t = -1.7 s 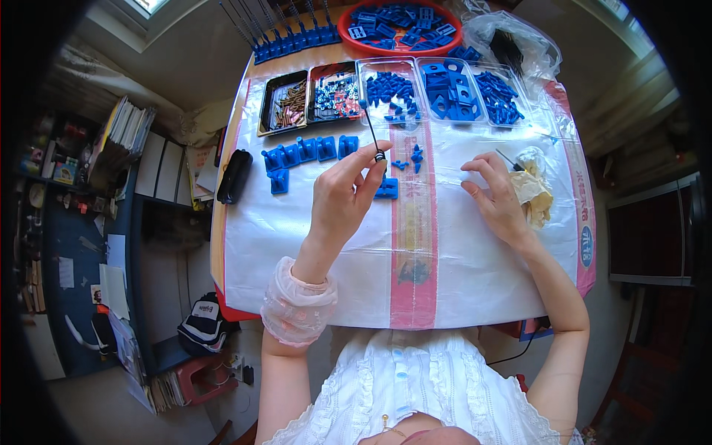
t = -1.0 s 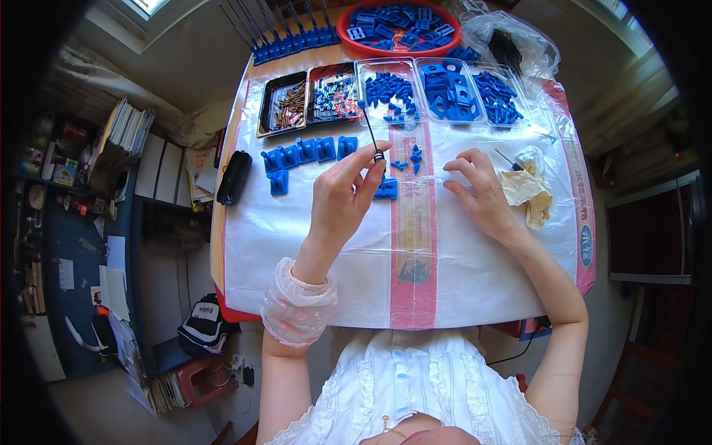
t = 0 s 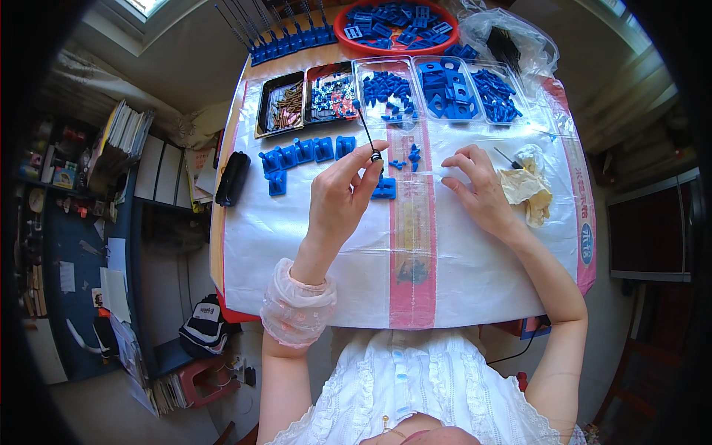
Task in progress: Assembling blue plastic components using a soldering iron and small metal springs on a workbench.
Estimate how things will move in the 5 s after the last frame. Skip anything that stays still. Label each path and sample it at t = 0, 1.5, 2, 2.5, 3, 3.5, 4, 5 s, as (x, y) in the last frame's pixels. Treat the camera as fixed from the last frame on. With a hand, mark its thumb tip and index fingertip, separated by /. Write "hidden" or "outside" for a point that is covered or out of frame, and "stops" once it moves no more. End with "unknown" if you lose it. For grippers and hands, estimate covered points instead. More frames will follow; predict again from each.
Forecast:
small translucent glue bottle: (455, 174) (486, 140) (478, 138) (477, 145) (475, 146) (475, 147) (476, 150) (469, 155)
right hand: (449, 181)/(450, 167) (492, 131)/(487, 128) (478, 143)/(482, 133) (475, 156)/(476, 142) (475, 155)/(474, 143) (473, 154)/(475, 137) (481, 154)/(490, 131) (384, 175)/(384, 168)

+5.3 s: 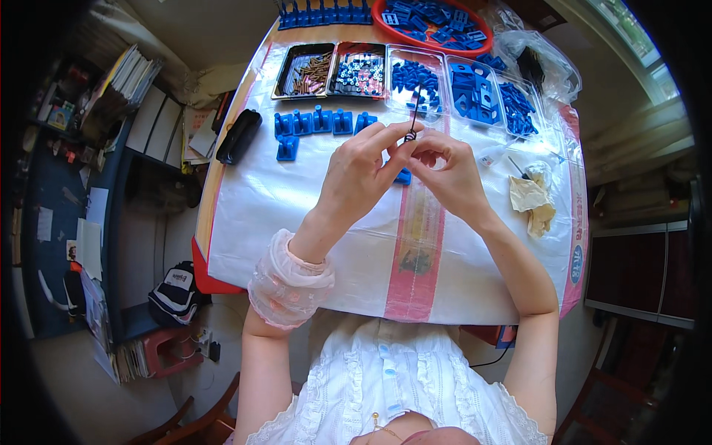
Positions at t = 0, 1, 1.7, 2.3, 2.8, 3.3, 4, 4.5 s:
black coiled antenna rod with blue tip: (411, 136) (418, 144) (439, 148) (440, 149) (443, 151) stops
left hand: (407, 145)/(416, 127) (389, 186)/(392, 157) (398, 188)/(397, 169) stops
right hand: (404, 161)/(405, 153) (407, 166)/(409, 160) (419, 170)/(415, 158) stops

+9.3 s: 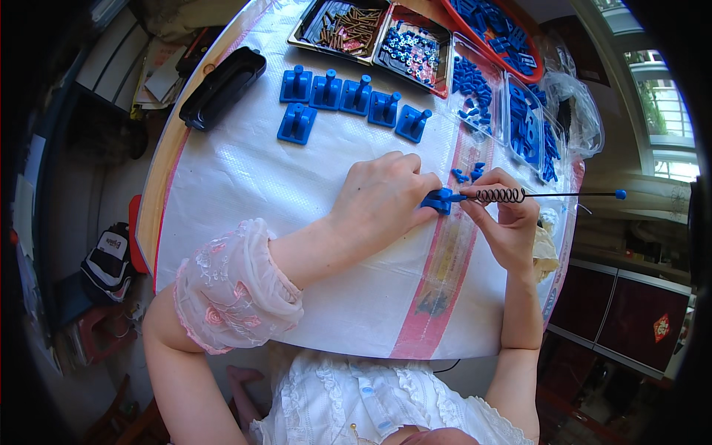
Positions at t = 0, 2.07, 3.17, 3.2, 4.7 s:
black coiled antenna rod with blue tip: (507, 195) (506, 195) (461, 159) (457, 158) (447, 147)
right hand: (462, 206)/(463, 191) (462, 207)/(463, 190) (520, 194)/(520, 182) (520, 193)/(519, 181) (467, 215)/(466, 200)

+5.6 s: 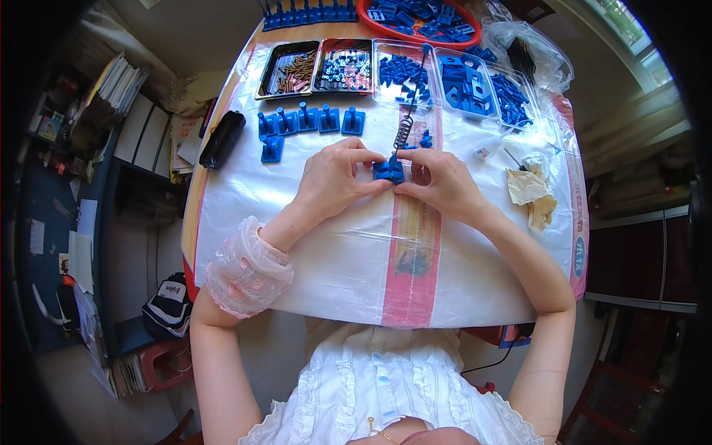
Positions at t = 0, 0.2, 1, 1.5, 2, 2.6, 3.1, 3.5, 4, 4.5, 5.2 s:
black coiled antenna rod with blue tip: (405, 128) (405, 128) (433, 77) outside (473, 21) (510, 154) (513, 182) (512, 191) (508, 194) (503, 189) (499, 187)
blue plastic base with stem: (388, 171) (390, 172) (410, 143) (424, 106) (425, 126) (430, 200) (423, 205) (422, 205) (421, 210) stops
left hand: (384, 182)/(380, 162) (385, 184)/(381, 163) (406, 162)/(403, 133) (433, 113)/(430, 91) (432, 130)/(432, 109) (436, 210)/(442, 189) (432, 220)/(436, 201) (429, 218)/(432, 201) (432, 215)/(441, 206) (434, 209)/(440, 204) (430, 209)/(440, 205)
right hand: (400, 190)/(398, 157) (400, 188)/(398, 160) (418, 164)/(417, 140) (432, 129)/(431, 106) (446, 141)/(448, 109) (465, 190)/(463, 161) (462, 205)/(460, 180) (461, 209)/(457, 191) (457, 211)/(454, 197) (457, 209)/(451, 195) (451, 208)/(447, 195)

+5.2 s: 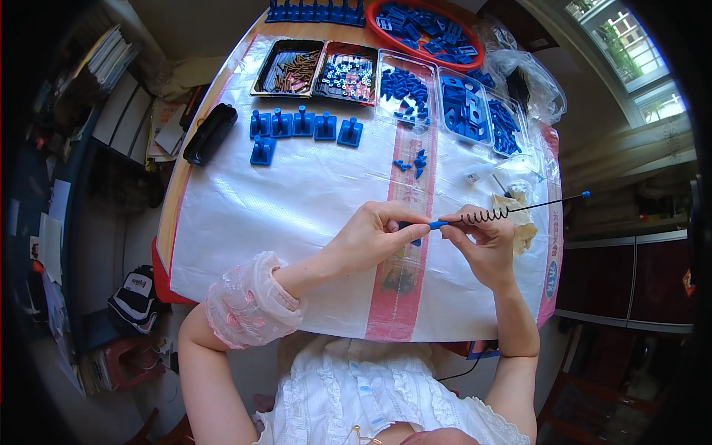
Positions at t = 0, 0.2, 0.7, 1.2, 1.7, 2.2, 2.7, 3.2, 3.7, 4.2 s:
black coiled antenna rod with blue tip: (492, 215) (490, 213) (488, 212) (487, 211) (486, 211) (488, 206) (485, 203) (489, 222) (484, 238) (483, 247)
blue plastic base with stem: (409, 231) (409, 231) (408, 232) (407, 231) (407, 231) (407, 239) (403, 243) (400, 222) (401, 205) (402, 205)
left hand: (423, 231)/(431, 227) (423, 230)/(431, 226) (421, 231)/(429, 227) (420, 230)/(428, 226) (420, 230)/(427, 228) (423, 228)/(426, 232) (419, 226)/(419, 239) (419, 229)/(421, 223) (413, 224)/(424, 209) (414, 227)/(424, 213)

